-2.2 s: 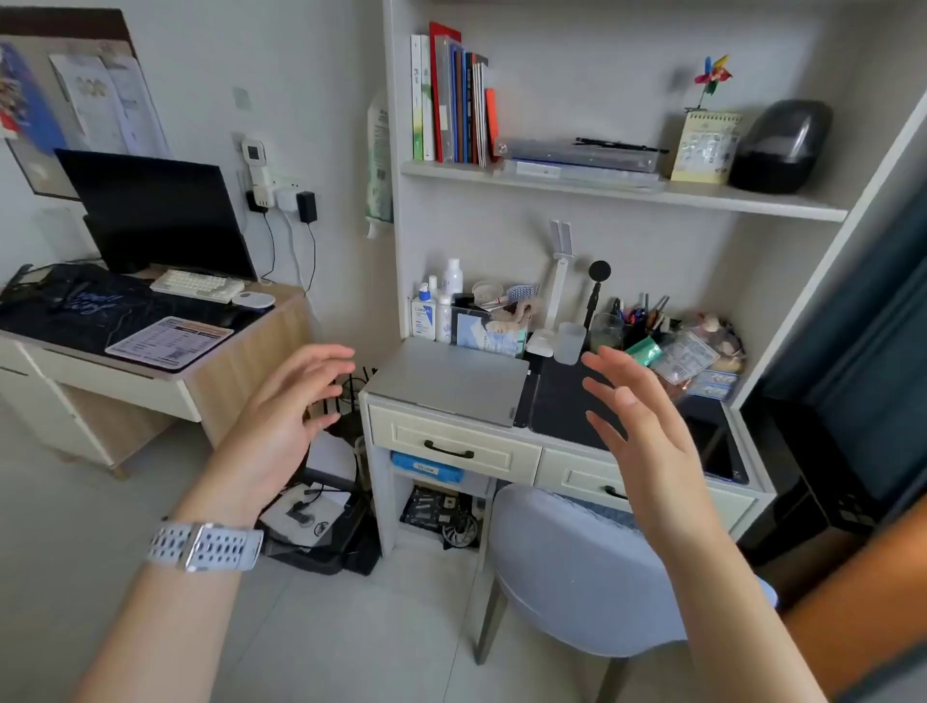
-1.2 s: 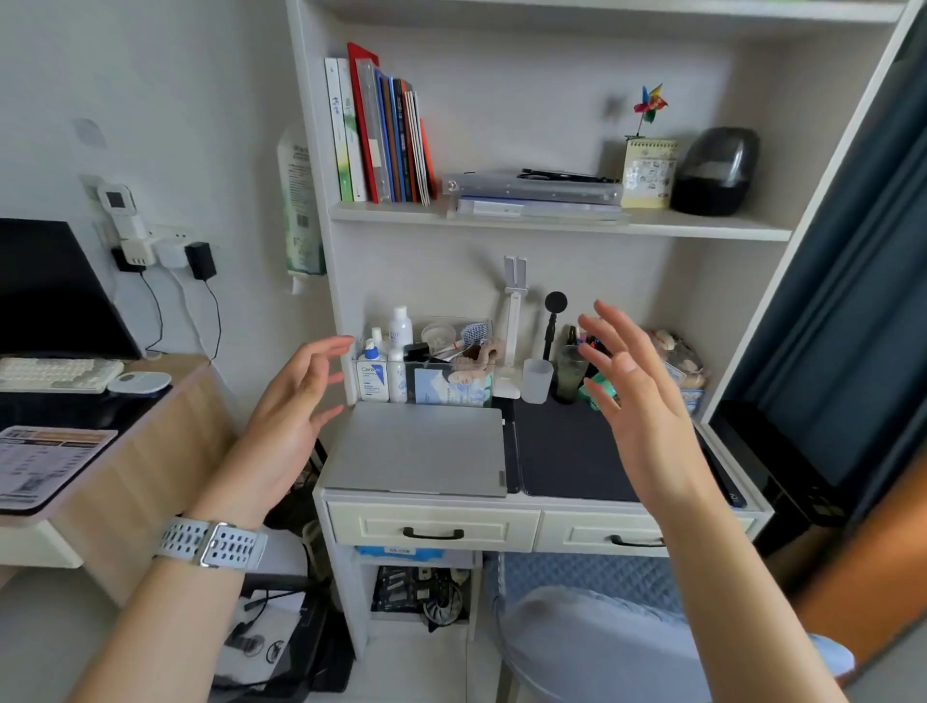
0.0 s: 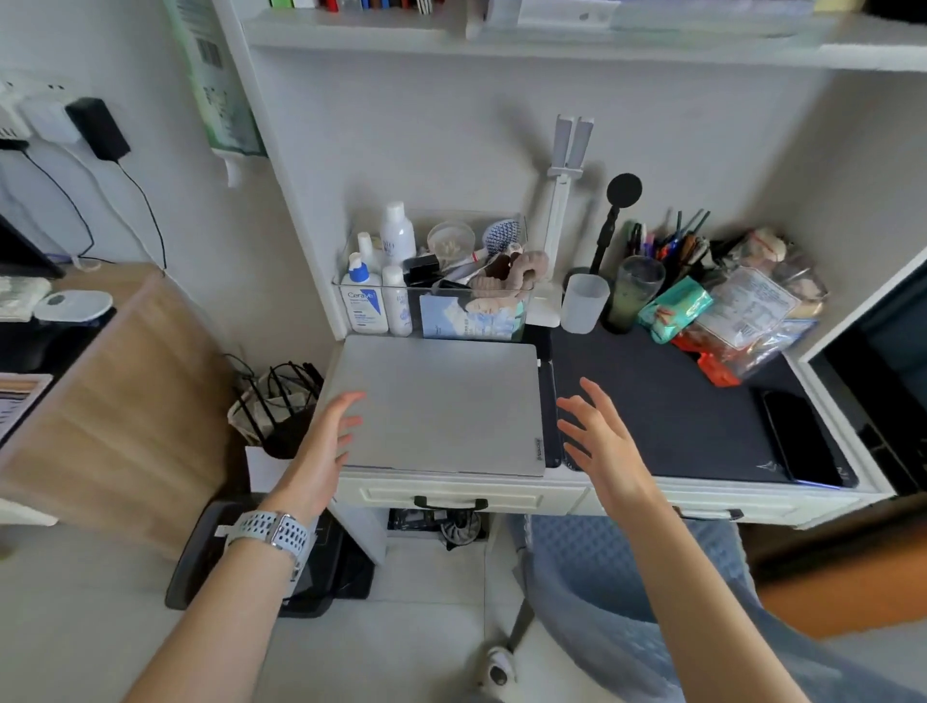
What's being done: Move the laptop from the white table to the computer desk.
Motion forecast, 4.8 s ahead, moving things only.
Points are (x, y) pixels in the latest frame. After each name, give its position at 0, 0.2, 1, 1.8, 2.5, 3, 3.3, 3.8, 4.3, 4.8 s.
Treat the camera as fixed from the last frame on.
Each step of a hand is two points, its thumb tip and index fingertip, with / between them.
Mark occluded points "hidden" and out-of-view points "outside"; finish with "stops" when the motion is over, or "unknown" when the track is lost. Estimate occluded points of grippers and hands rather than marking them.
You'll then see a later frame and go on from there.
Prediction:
silver laptop: (439, 404) (439, 404) (435, 403) (442, 412) (446, 399) (455, 322) (460, 281) (419, 303) (16, 435) outside
left hand: (361, 394)/(373, 393) (374, 382)/(381, 386) (346, 378)/(336, 376) (371, 384)/(343, 391) (353, 367)/(358, 361) (331, 284)/(337, 273) (320, 246)/(327, 240) (245, 263)/(252, 258) outside outside
right hand: (568, 397)/(579, 372) (547, 392)/(554, 379) (533, 400)/(535, 405) (524, 398)/(541, 412) (542, 392)/(555, 408) (586, 305)/(582, 311) (606, 247)/(616, 251) (562, 257)/(577, 267) (227, 319)/(253, 307) outside

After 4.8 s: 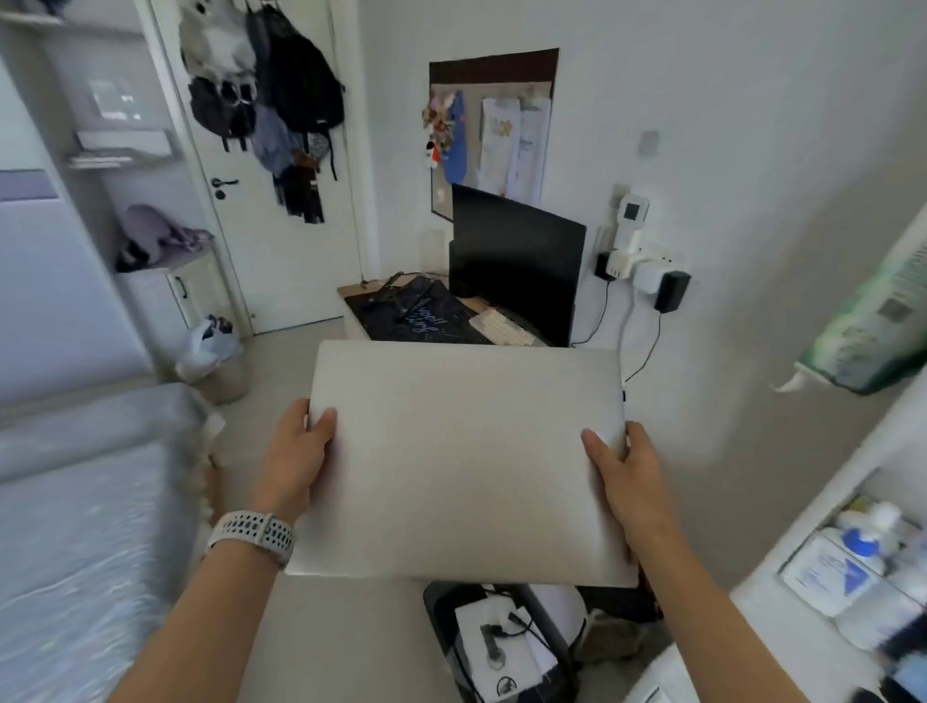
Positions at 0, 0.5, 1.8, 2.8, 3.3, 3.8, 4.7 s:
silver laptop: (463, 457) (403, 428) (349, 286) (395, 264) (400, 282) (405, 291) (405, 296)
left hand: (333, 408)/(337, 412) (302, 391)/(268, 363) (313, 261)/(297, 243) (377, 246)/(374, 229) (383, 267)/(381, 250) (388, 279)/(386, 259) (389, 280)/(389, 264)
right hand: (587, 431)/(596, 427) (489, 389)/(503, 370) (383, 270)/(412, 254) (416, 259)/(440, 250) (418, 276)/(441, 265) (422, 285)/(445, 273) (425, 291)/(448, 284)

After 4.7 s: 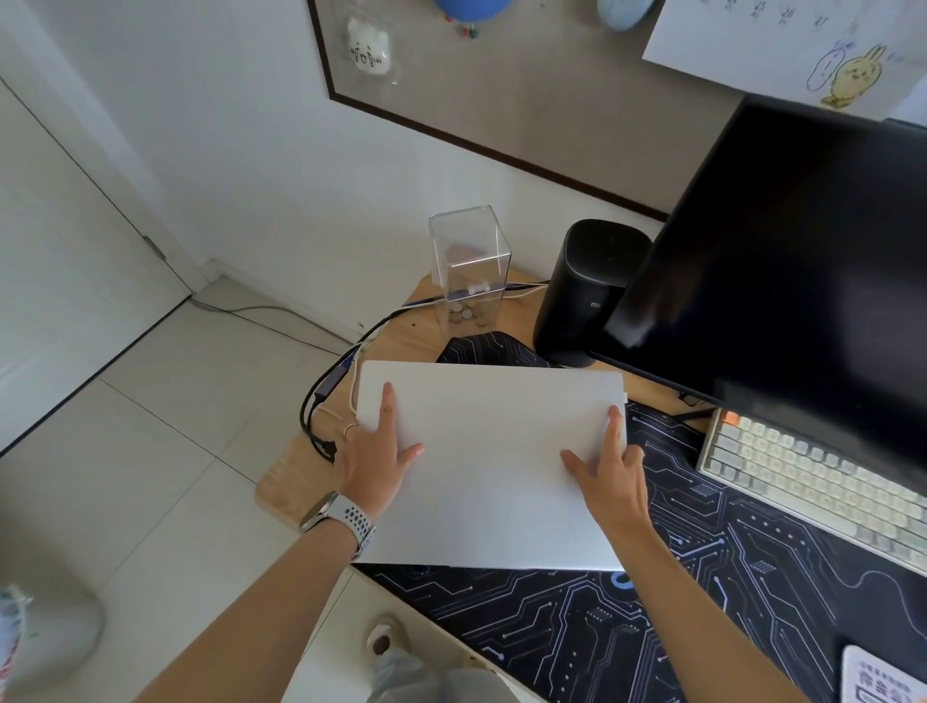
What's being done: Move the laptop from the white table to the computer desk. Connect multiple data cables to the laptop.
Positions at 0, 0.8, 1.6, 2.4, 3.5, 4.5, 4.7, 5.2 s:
white charging cable: (356, 371) (356, 371) (356, 371) (349, 405) (349, 353) stops
gray adapter with blue Ethernet cable: (330, 380) (330, 380) (328, 366) (360, 330) (360, 330) (360, 330) (360, 330) (329, 382)
thin white cable: (330, 415) (330, 415) (330, 415) (330, 415) (330, 415) (330, 415) (329, 420) (325, 433)
left hand: (421, 439)/(381, 380) (441, 481)/(414, 408) (316, 367)/(304, 368) (347, 384)/(349, 380) (345, 358)/(339, 366) (337, 347)/(343, 355) (330, 333)/(332, 340) (340, 357)/(345, 372)
right hand: (565, 452)/(619, 406) (541, 477)/(587, 420) (420, 385)/(457, 329) (378, 369)/(404, 338) (376, 372)/(405, 356) (346, 346)/(345, 339) (352, 341)/(346, 337) (358, 338)/(350, 330)

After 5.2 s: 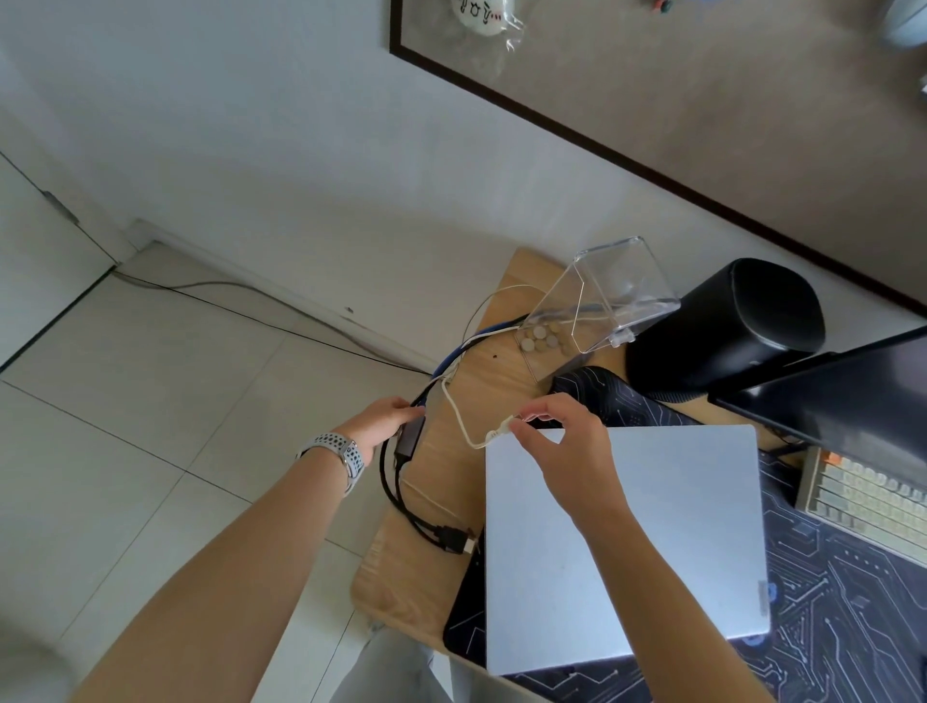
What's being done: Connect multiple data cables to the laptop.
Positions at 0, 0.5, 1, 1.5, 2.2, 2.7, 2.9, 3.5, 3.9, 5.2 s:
white charging cable: (490, 436) (488, 439) (486, 452) (463, 451) (465, 453) (454, 450) (453, 450) (457, 463) (452, 468) (433, 440)
black HDMI cable: (446, 538) (474, 496) (519, 520) (499, 507) (582, 480) (582, 480) (582, 480) (586, 470) (589, 467) (498, 413)
gray adapter with blue Ethernet cable: (410, 436) (402, 406) (428, 455) (439, 443) (434, 463) (434, 457) (446, 426) stops
thin white cable: (442, 533) (443, 540) (402, 557) (405, 563) (398, 551) (430, 592) (447, 593) (404, 594) (398, 587) (508, 515)
left hand: (426, 409)/(424, 421) (419, 391)/(421, 390) (441, 442)/(437, 430) (450, 448)/(449, 432) (442, 429)/(455, 437) (446, 475)/(470, 460) (450, 472)/(468, 463) (453, 481)/(475, 468) (459, 474)/(465, 465) (444, 457)/(448, 472)
right hand: (507, 419)/(512, 419) (500, 424)/(500, 422) (487, 438)/(489, 441) (467, 435)/(467, 438) (471, 444)/(475, 458) (464, 444)/(461, 450) (459, 446)/(458, 455) (461, 470)/(470, 467) (442, 471)/(469, 477) (529, 418)/(527, 432)

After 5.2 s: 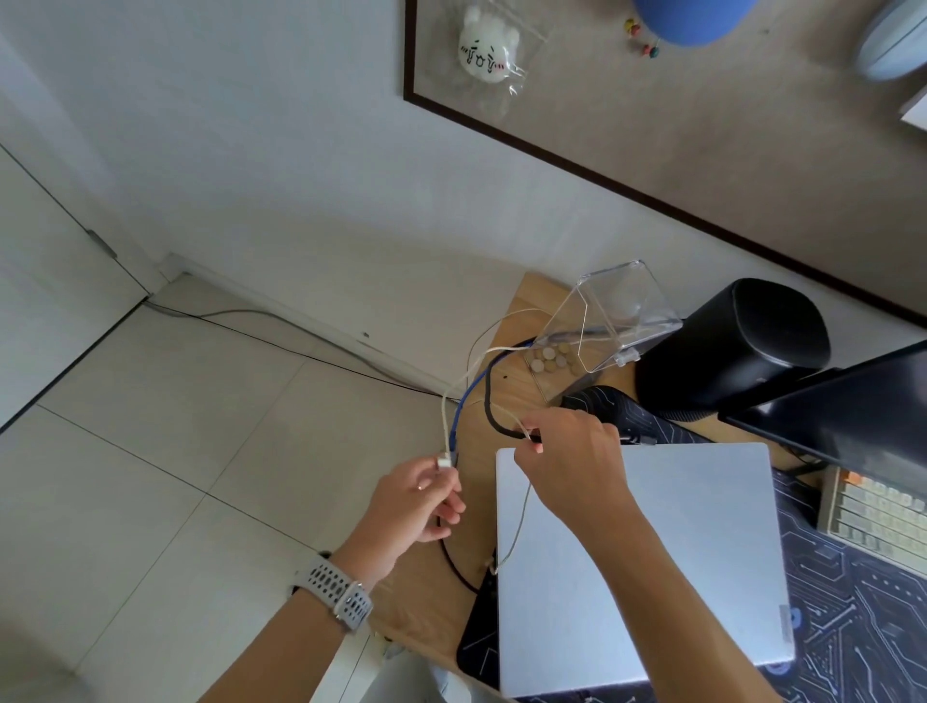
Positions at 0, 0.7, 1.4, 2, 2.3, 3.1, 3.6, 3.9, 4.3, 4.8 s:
silver laptop: (642, 564) (642, 564) (642, 564) (642, 564) (642, 564) (629, 551) (614, 546) stops
white charging cable: (445, 458) (418, 416) (445, 463) (465, 460) (469, 466) (477, 482) stops
black HDMI cable: (507, 431) (448, 389) (445, 409) (478, 514) stops
thin white cable: (517, 529) (388, 547) (399, 572) (369, 530) stops
left hand: (456, 474)/(460, 489) (407, 378)/(434, 397) (446, 463)/(443, 456) (464, 462)/(455, 458) (463, 467)/(458, 464) (472, 484)/(464, 479) stops
right hand: (536, 435)/(535, 449) (403, 467)/(400, 453) (426, 490)/(415, 480) (511, 531)/(491, 512) (549, 471)/(541, 454) (500, 450)/(501, 437) (487, 454)/(486, 457) stops

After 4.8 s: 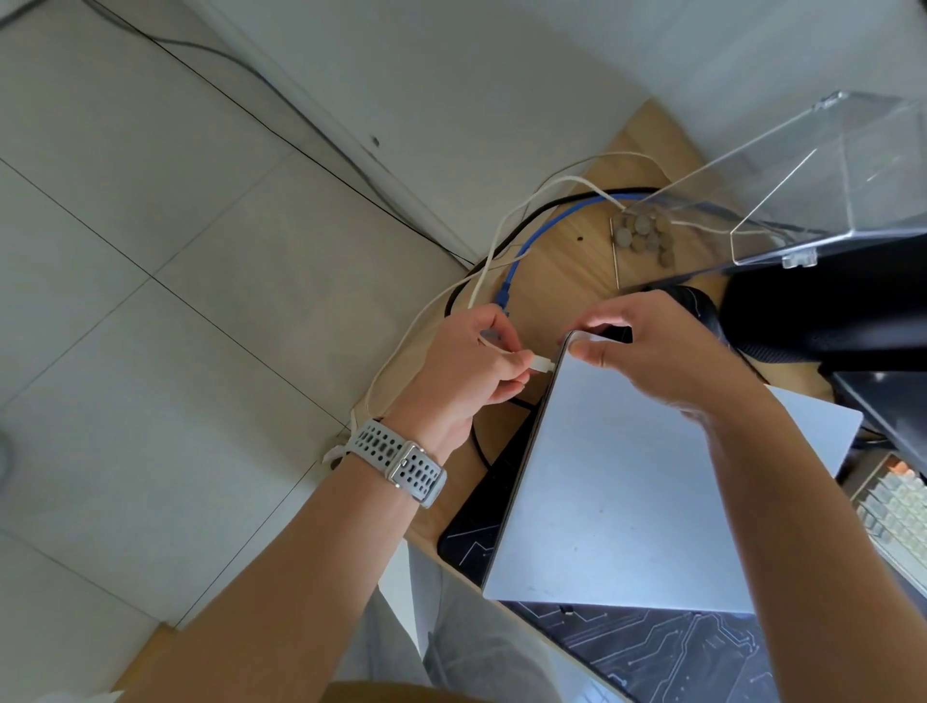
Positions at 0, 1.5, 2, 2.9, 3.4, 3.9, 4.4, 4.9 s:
silver laptop: (666, 481) (682, 502) (698, 516) (691, 509) stops
black HDMI cable: (521, 403) (521, 403) (521, 403) (487, 385) (453, 394) (435, 383) (430, 378) (425, 366)
thin white cable: (374, 384) (374, 384) (374, 384) (374, 384) (374, 384) (374, 384) (374, 384) (379, 428)
left hand: (526, 361)/(519, 355) (543, 375)/(552, 372) (554, 383)/(557, 377) (474, 347)/(482, 316) (446, 366)/(450, 360) (414, 346)/(424, 345) (417, 312)/(418, 302) (408, 332)/(422, 351)
right hand: (564, 335)/(554, 337) (563, 335)/(554, 329) (576, 343)/(564, 338) (578, 378)/(590, 356) (510, 412)/(494, 421) (480, 412)/(466, 400) (479, 412)/(459, 411) (443, 369)/(440, 375)

